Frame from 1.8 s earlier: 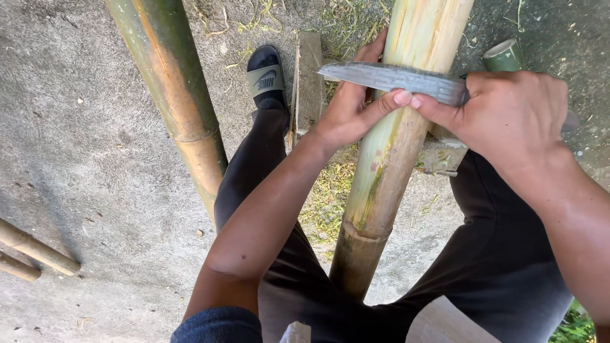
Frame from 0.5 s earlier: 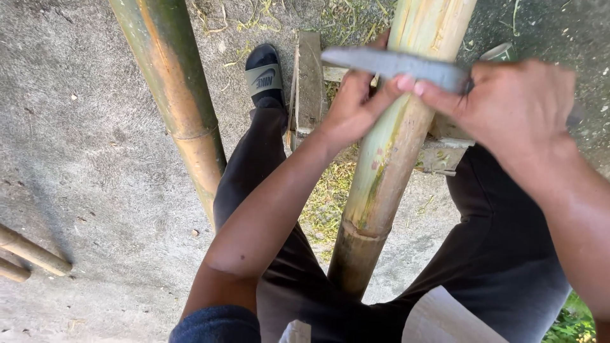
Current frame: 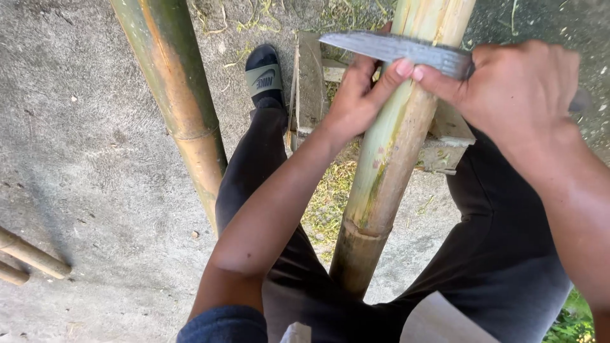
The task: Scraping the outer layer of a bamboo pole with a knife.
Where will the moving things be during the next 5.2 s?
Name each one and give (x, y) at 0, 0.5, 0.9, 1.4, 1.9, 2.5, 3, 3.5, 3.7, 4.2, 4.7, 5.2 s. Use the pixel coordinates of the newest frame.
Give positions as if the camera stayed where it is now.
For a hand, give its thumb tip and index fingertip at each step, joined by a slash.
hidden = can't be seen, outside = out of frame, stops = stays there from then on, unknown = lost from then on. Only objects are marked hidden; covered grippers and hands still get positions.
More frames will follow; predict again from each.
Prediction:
large steel knife: (446, 60) (446, 72) (452, 58) (460, 70) (459, 76) (472, 28) (477, 32) (471, 30) outside (476, 33) (459, 78) (466, 47)
left hand: (406, 67)/(387, 26) (413, 80)/(389, 29) (410, 66)/(390, 24) (415, 75)/(382, 29) (421, 83)/(390, 26) (431, 37)/(408, 11) (432, 36)/(407, 8) (426, 31)/(406, 14) outside/(421, 12) (447, 26)/(413, 13) (432, 77)/(390, 46) (437, 48)/(388, 25)
right hand: (415, 83)/(487, 93) (418, 98)/(486, 107) (419, 87)/(495, 96) (425, 95)/(497, 100) (427, 100)/(500, 109) (464, 63)/(519, 62) (455, 60)/(517, 73) (443, 58)/(513, 67) (469, 41)/(523, 43) (447, 56)/(513, 76) (435, 95)/(494, 116) (440, 70)/(500, 91)

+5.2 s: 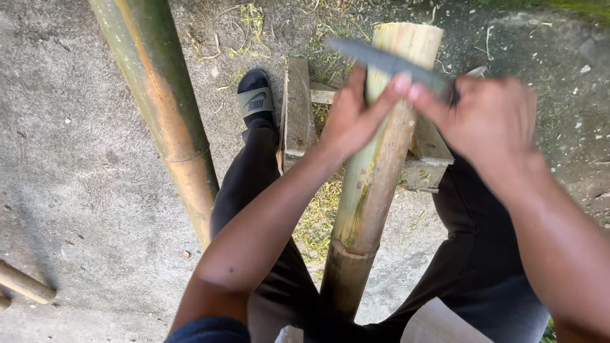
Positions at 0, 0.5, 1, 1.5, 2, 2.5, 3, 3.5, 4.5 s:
large steel knife: (432, 82) (429, 73) (427, 79) (419, 82) (514, 58) (450, 75) (466, 46) (483, 55) (472, 49)
pale scraped bamboo pole: (375, 169) (376, 171) (373, 169) (374, 171) (375, 173) (371, 172) (365, 176) (376, 178) (381, 182)
left hand: (405, 83)/(364, 59) (389, 72)/(387, 67) (386, 79)/(387, 66) (374, 80)/(384, 72) (423, 105)/(365, 33) (359, 48)/(343, 27) (338, 58)/(334, 74) (369, 59)/(385, 70) (354, 70)/(377, 65)
right hand: (410, 102)/(464, 121) (403, 93)/(465, 103) (401, 97)/(464, 111) (395, 99)/(457, 109) (524, 52)/(493, 116) (444, 83)/(455, 112) (453, 74)/(462, 110) (463, 78)/(466, 101) (467, 75)/(471, 105)

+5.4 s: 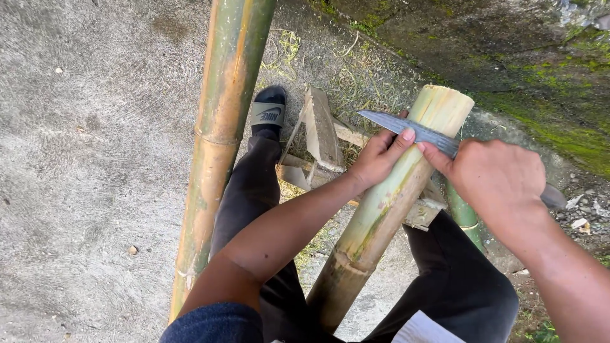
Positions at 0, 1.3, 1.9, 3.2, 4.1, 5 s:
large steel knife: (452, 148) (452, 137) (454, 130) (448, 159) (490, 163) (536, 141)
left hand: (410, 133)/(406, 115) (405, 123)/(415, 133) (410, 111)/(419, 126) (421, 154)/(410, 123) (420, 71)/(409, 67) (422, 98)/(394, 109)
right hand: (422, 154)/(472, 174) (419, 142)/(469, 163) (423, 133)/(471, 153) (431, 164)/(467, 179) (474, 169)/(488, 176) (513, 151)/(506, 154)

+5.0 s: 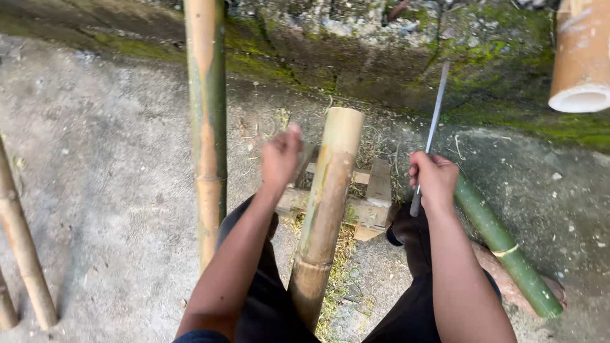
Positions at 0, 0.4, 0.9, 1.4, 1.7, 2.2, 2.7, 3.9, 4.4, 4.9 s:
large steel knife: (430, 141) (408, 145) (402, 134) (394, 116) (399, 124) (377, 148) (378, 143) (376, 139) stops
pale scraped bamboo pole: (324, 214) (329, 218) (332, 205) stops
left hand: (297, 128)/(300, 142) (331, 151)/(344, 151) (360, 161)/(334, 156) (357, 166)/(329, 154) (347, 161)/(332, 152) (352, 150)/(326, 130) (359, 139)/(351, 126) (360, 140)/(325, 125) (356, 142)/(321, 123) (356, 135)/(317, 117)
right hand: (414, 154)/(413, 158) (386, 150)/(386, 160) (372, 156)/(383, 159) (370, 137)/(375, 144) (389, 135)/(393, 142) (363, 157)/(390, 161) (361, 151)/(393, 160) (359, 145)/(384, 152) (357, 148)/(385, 153) (359, 146)/(389, 157)

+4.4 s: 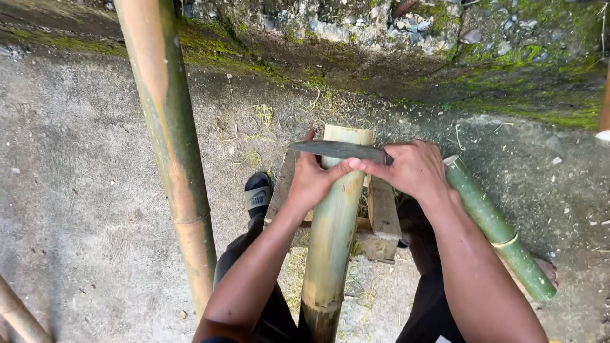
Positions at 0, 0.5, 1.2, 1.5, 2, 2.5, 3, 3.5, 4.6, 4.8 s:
large steel knife: (376, 154) (375, 150) (375, 155) (374, 150) (367, 155) (363, 148) (363, 145) (363, 151) (350, 123) (363, 142)
pale scraped bamboo pole: (332, 234) (332, 237) (330, 236) (330, 238) (332, 234) (331, 238) (329, 239) (329, 240) (331, 244) (327, 246)
left hand: (355, 163)/(308, 131) (355, 156)/(302, 124) (355, 163)/(309, 131) (355, 156)/(301, 123) (341, 160)/(315, 131) (343, 153)/(343, 143) (341, 146)/(339, 138) (341, 152)/(341, 140) (331, 136)/(341, 130) (318, 157)/(326, 125)
right hand: (357, 169)/(389, 169) (357, 164)/(394, 171) (356, 171)/(395, 175) (353, 163)/(394, 170) (346, 168)/(383, 168) (346, 162)/(378, 160) (345, 157)/(384, 162) (345, 165)/(386, 168) (335, 134)/(376, 142) (348, 154)/(382, 171)

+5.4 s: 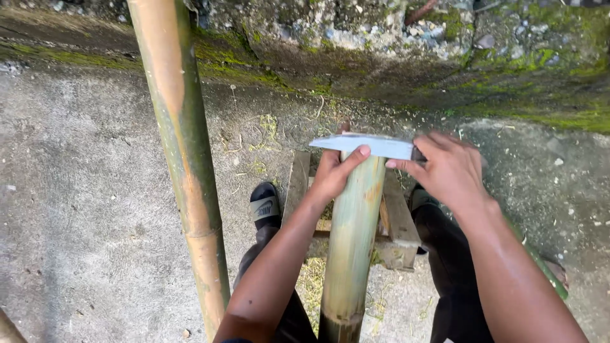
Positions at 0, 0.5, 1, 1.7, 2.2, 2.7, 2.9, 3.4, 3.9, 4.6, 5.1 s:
large steel knife: (397, 150) (402, 149) (401, 145) (399, 143) (397, 142) (396, 137) (397, 151) (392, 138) (394, 136) (392, 142) (394, 143)
left hand: (365, 149)/(348, 127) (367, 153)/(349, 126) (367, 149)/(360, 143) (363, 143)/(354, 141) (363, 142)/(357, 145) (355, 136)/(357, 136) (358, 150)/(353, 143) (357, 138)/(355, 141) (354, 132)/(359, 132) (355, 140)/(363, 143) (355, 140)/(364, 146)
right hand: (389, 166)/(416, 149) (378, 166)/(425, 162) (378, 162)/(422, 158) (374, 160)/(423, 160) (373, 159)/(420, 158) (374, 149)/(419, 156) (373, 165)/(418, 165) (371, 158)/(414, 158) (371, 146)/(416, 151) (366, 158)/(413, 161) (369, 155)/(416, 160)

